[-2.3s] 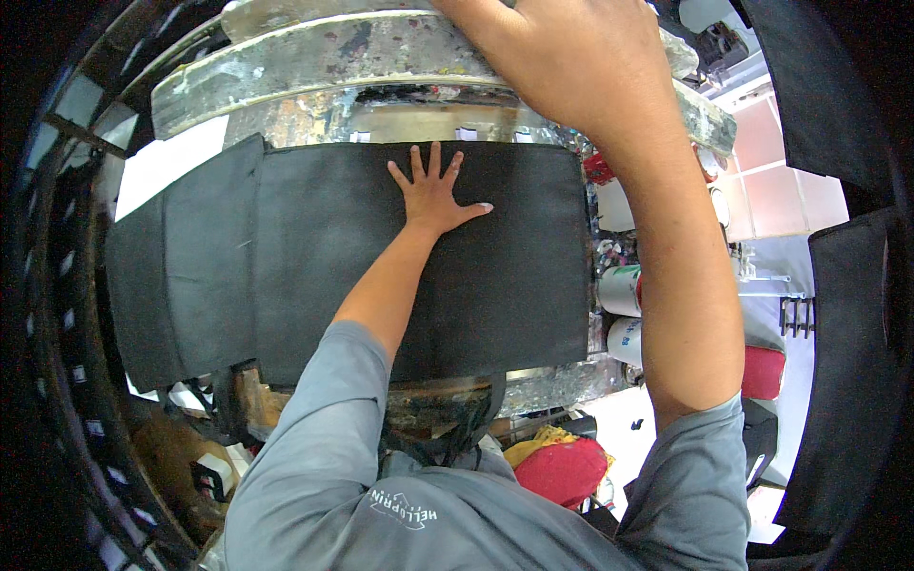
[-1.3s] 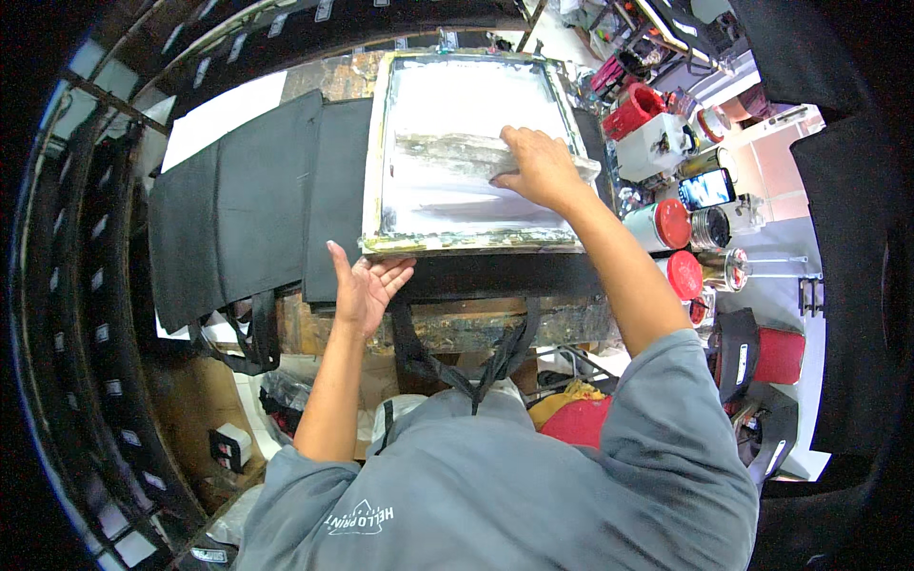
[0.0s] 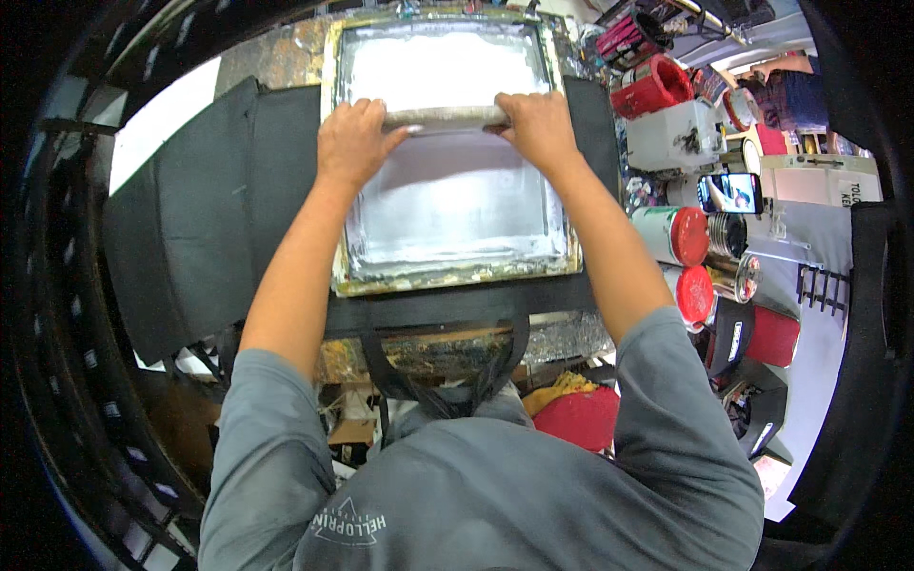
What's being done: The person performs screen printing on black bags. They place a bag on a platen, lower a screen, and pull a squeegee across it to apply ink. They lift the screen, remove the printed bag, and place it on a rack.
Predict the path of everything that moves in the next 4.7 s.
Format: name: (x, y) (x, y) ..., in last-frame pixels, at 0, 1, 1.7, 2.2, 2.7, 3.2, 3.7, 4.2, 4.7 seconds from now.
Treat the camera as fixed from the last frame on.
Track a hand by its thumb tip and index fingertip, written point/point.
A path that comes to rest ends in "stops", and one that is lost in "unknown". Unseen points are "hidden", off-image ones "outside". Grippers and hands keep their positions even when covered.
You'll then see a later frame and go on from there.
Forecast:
wooden screen printing frame: (451, 157) (451, 157) (464, 146) (475, 120) (545, 28) (517, 20) (560, 18) outside (497, 17)
wooden squeegee: (446, 120) (453, 225) (454, 262) (487, 48) outside outside outside outside outside
black tote bag: (450, 303) (450, 303) (450, 303) (450, 303) (441, 204) (435, 218) (481, 298) (630, 425) (607, 432)
left hand: (405, 138)/(377, 124) (407, 254)/(377, 213) (364, 298)/(320, 265) (483, 205)/outside (496, 64)/outside (504, 63)/outside (513, 48)/outside (479, 7)/outside (468, 15)/outside
right hand: (501, 133)/(506, 117) (505, 226)/(502, 206) (504, 275)/(510, 244) (540, 53)/(598, 56) (587, 261)/(613, 260) (579, 275)/(595, 256) (624, 393)/(642, 357) (680, 531)/(691, 514) (660, 496)/(665, 494)

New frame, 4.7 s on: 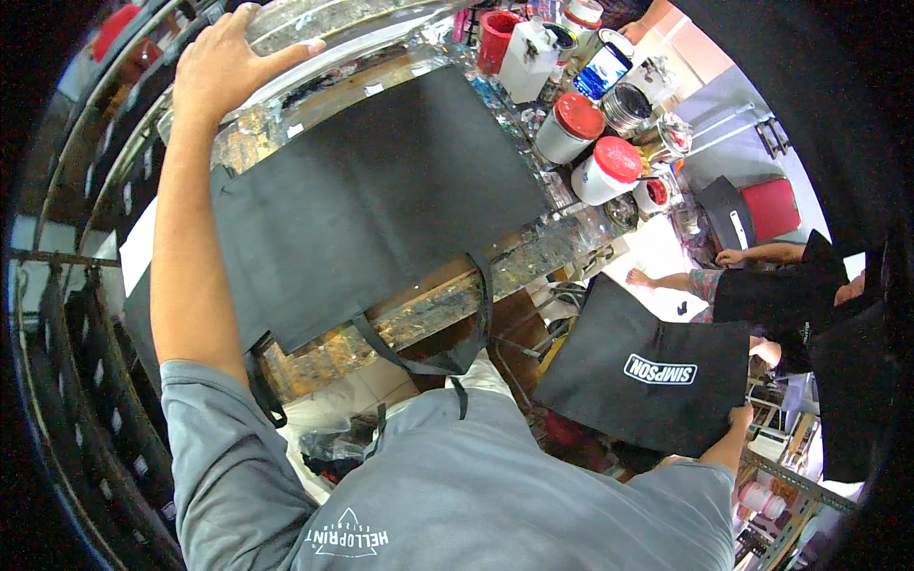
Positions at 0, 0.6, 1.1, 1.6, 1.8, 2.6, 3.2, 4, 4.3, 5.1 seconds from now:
wooden screen printing frame: (328, 46) (354, 57) (326, 61) (281, 18) (274, 23) (356, 143) (367, 153) stops
wooden squeegee: (307, 17) (335, 25) (313, 28) outside outside (375, 157) (356, 131) (362, 142) (380, 179) (402, 228)
black tote bag: (654, 371) (704, 360) hidden hidden hidden hidden hidden hidden hidden hidden
black tote bag: (378, 207) (378, 207) (378, 207) (379, 195) (379, 191) (404, 255) stops
left hand: (307, 50)/(246, 7) (335, 88)/(273, 42) (356, 106)/(298, 29) unknown
right hand: (736, 404)/(741, 401) (638, 265)/(646, 245) (303, 29)/(344, 10) outside outside (401, 171)/(387, 139) (373, 126)/(362, 113) (410, 130)/(404, 118) (430, 165)/(426, 151) (441, 222)/(425, 203)

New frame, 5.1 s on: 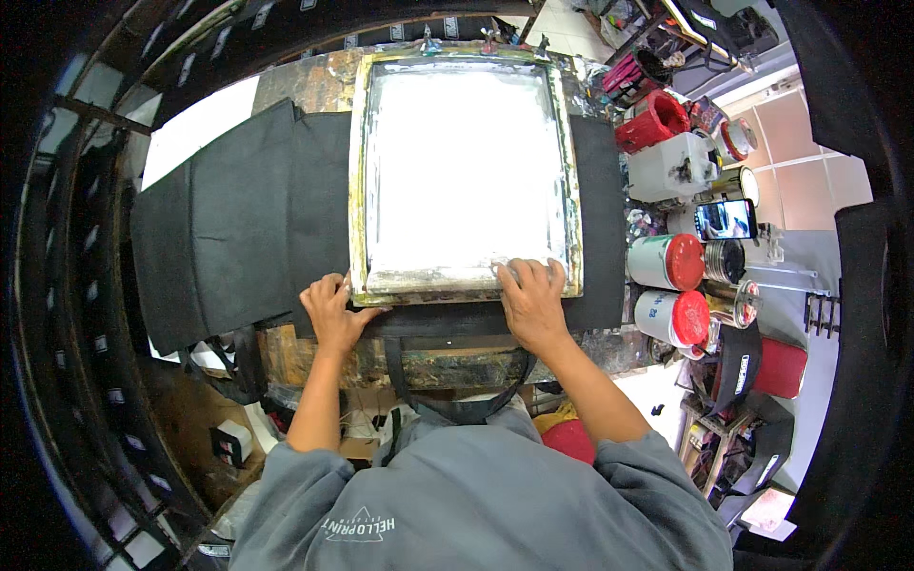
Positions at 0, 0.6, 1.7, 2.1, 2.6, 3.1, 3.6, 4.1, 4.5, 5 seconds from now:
wooden screen printing frame: (466, 171) (472, 103) (492, 32) (501, 12) (497, 29) (451, 25) (486, 52) (473, 42) (454, 30) (462, 4)
wooden squeegee: (464, 278) (471, 44) outside outside outside outside outside (469, 4) outside outside
black tote bag: (454, 317) (454, 317) (454, 231) (575, 320) (629, 485) (563, 457) (565, 448) (560, 424) stops
black tote bag: (207, 228) (207, 228) (207, 228) (207, 228) (207, 228) (207, 228) (207, 228) (207, 228) (207, 228) (226, 230)
left hand: (377, 307)/(351, 275) (453, 161)/outside (531, 62)/outside (519, 35)/outside (480, 14)/outside (431, 6)/outside (509, 86)/(406, 1) (521, 110)/outside (383, 169)/(353, 134) (328, 229)/(307, 224)
right hand: (506, 292)/(500, 266) (535, 66)/(588, 60) (600, 281)/(612, 272) (691, 459)/(708, 447) outside (608, 519)/(611, 525) (610, 486)/(629, 492) (537, 17)/outside outside outside

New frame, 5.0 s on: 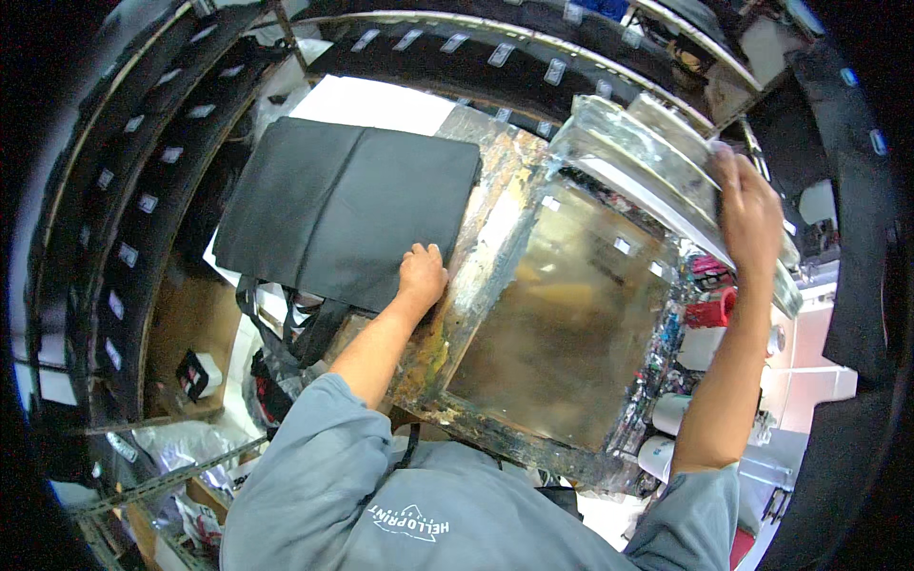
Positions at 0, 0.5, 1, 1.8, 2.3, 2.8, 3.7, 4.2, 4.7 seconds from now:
wooden screen printing frame: (664, 193) (677, 220) (667, 208) (705, 189) (688, 214) (588, 292) (573, 289) stops
wooden squeegee: (700, 157) (699, 196) (691, 181) (717, 162) (644, 252) (594, 303) (593, 253) (588, 260) (579, 278)
black tote bag: (350, 211) (386, 214) (513, 344) (518, 372) (522, 391) stops
left hand: (444, 271)/(427, 255) (422, 278)/(427, 259) (603, 406)/(597, 372) unknown
right hand: (720, 155)/(724, 173) (691, 174)/(712, 199) (688, 174)/(711, 192) (710, 120)/(727, 189) (701, 143)/(713, 192) (588, 317)/(603, 287) (592, 268)/(595, 246) (611, 288)/(617, 270) (601, 299)/(615, 295)

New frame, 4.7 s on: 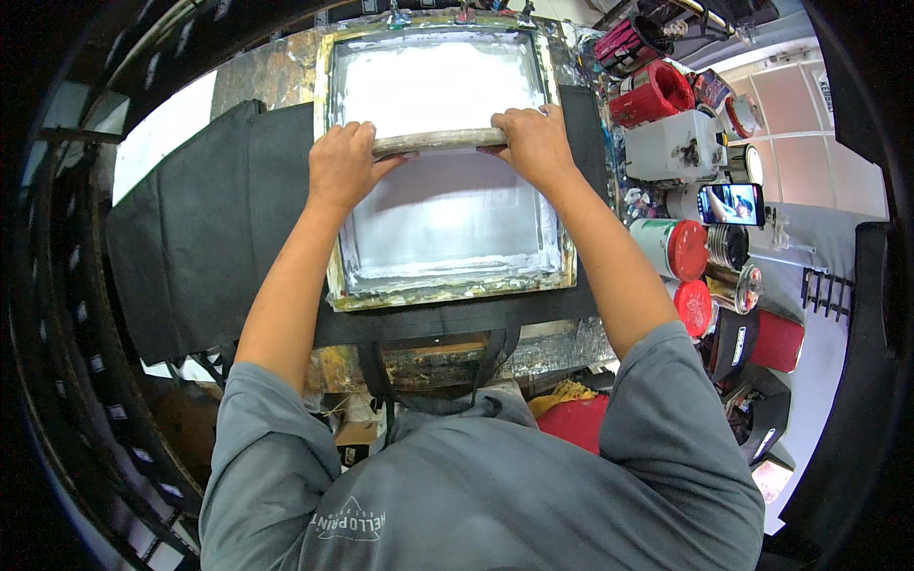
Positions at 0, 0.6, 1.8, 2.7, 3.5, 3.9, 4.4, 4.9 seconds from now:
wooden screen printing frame: (447, 160) (447, 160) (435, 145) (475, 49) (464, 26) (482, 16) (460, 6) outside
wooden squeegee: (440, 141) (444, 222) (446, 245) outside outside outside outside outside
black tote bag: (446, 317) (446, 317) (446, 317) (446, 317) (443, 202) (452, 237) (621, 417) (592, 462)
left hand: (395, 159)/(367, 142) (396, 238)/(377, 217) (370, 305)/(329, 261) (451, 121)/outside (476, 74)/outside (480, 78)/outside (440, 67)/outside (414, 31)/outside
right hand: (487, 149)/(503, 135) (509, 224)/(509, 209) (491, 262)/(491, 236) outside (574, 242)/(603, 235) (616, 294)/(626, 280) (711, 507)/(727, 493) (635, 537)/(642, 532)

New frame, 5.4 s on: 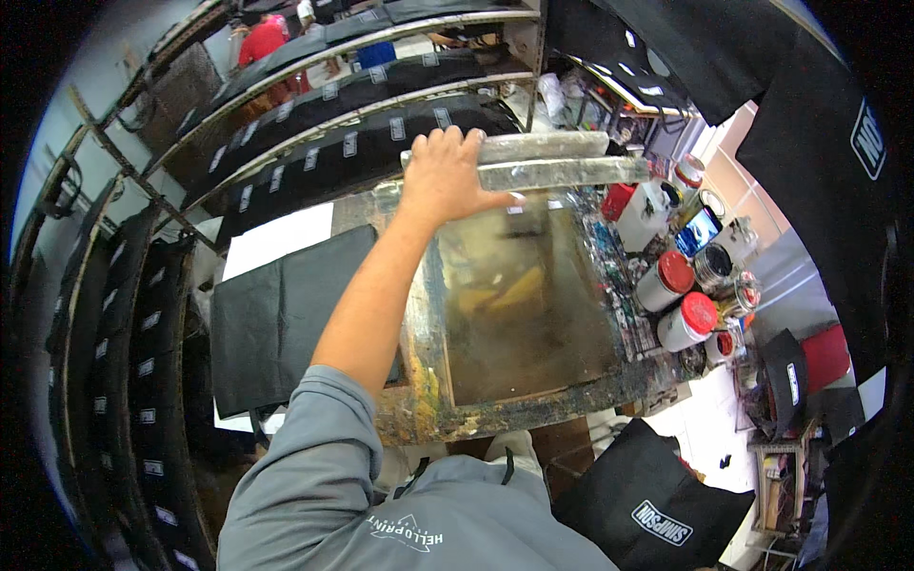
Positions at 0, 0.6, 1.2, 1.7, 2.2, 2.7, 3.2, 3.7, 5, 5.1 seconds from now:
wooden screen printing frame: (521, 177) (513, 189) (475, 169) (477, 165) (478, 159) (484, 156) (486, 161) (497, 159) (481, 135) (483, 137)
wooden squeegee: (514, 147) (514, 160) (502, 169) (476, 141) (479, 136) (482, 129) (485, 133) (492, 128) (477, 107) (478, 116)
black tote bag: (286, 321) (286, 321) (286, 321) (286, 321) (286, 321) (298, 322) (297, 325) (345, 313) (495, 270) (500, 271)
left hand: (516, 206)/(469, 137) (521, 215)/(475, 149) (517, 217)/(486, 137) (398, 312)/(364, 296) (394, 333)/(354, 318) (384, 329)/(369, 320) (358, 320)/(353, 320) (438, 314)/(440, 304) (570, 306)/(546, 263) (554, 308)/(525, 269)
right hand: (707, 517)/(715, 522) (659, 331)/(671, 318) (510, 172)/(527, 158) (492, 142)/(519, 136) (487, 126)/(519, 127) (484, 127)/(514, 126) (485, 127)/(520, 128) (483, 124)/(515, 123) (469, 88)/(511, 107) (466, 88)/(509, 109)

